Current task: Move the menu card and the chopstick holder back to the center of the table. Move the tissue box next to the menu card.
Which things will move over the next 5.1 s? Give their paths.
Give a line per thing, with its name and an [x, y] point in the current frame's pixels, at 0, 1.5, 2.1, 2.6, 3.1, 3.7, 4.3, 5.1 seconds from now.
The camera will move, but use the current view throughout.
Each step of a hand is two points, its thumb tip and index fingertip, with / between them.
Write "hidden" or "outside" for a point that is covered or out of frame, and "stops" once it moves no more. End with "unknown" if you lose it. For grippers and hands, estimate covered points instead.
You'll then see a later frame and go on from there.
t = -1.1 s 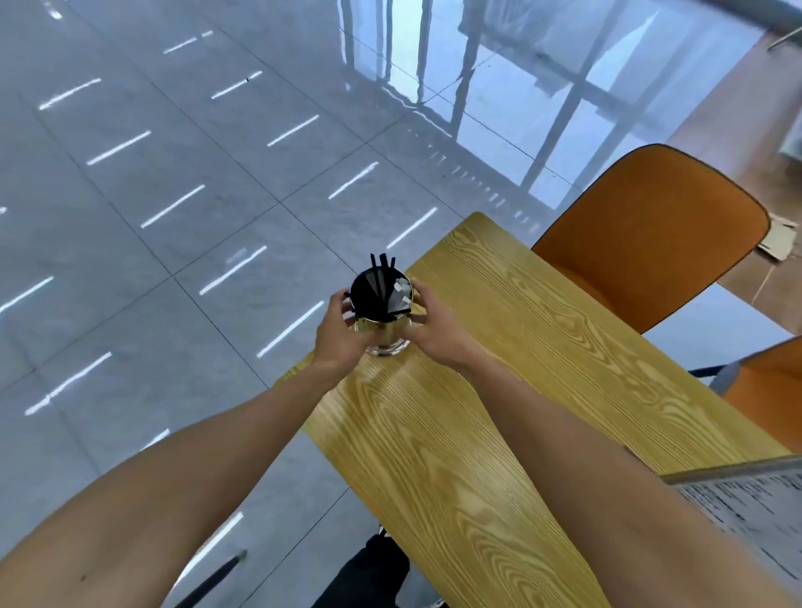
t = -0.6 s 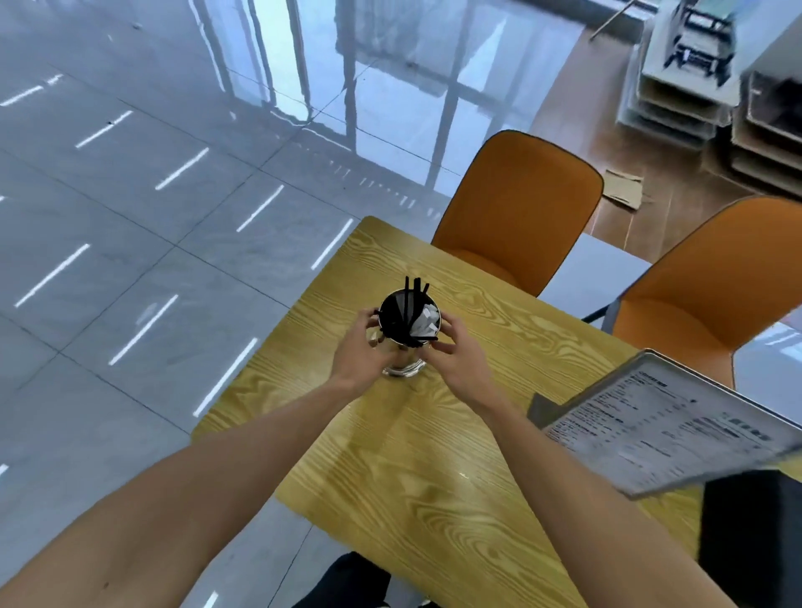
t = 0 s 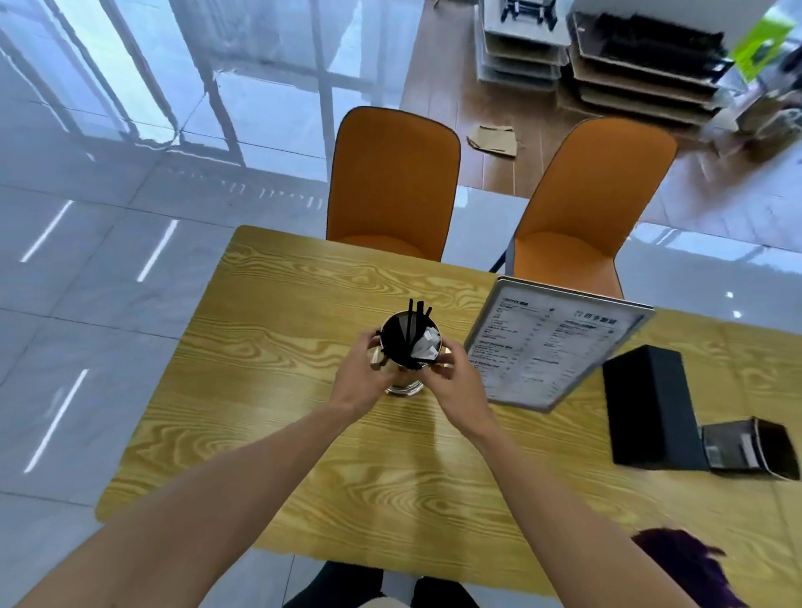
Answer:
black tissue box: [653, 409] [653, 409] [649, 408] [622, 404] [628, 411] [619, 413] [604, 408] [605, 407]
left hand: [418, 366]/[386, 331] [528, 426]/[502, 415] [672, 431]/[639, 412] [633, 449]/[608, 436] [604, 419]/[568, 404] [593, 417]/[577, 410] [579, 419]/[562, 411] [584, 428]/[561, 410]
right hand: [416, 363]/[431, 338] [576, 397]/[570, 418] [697, 414]/[702, 408] [638, 409]/[654, 413] [644, 447]/[634, 419] [664, 424]/[683, 422] [649, 416]/[666, 412] [652, 417]/[670, 408]

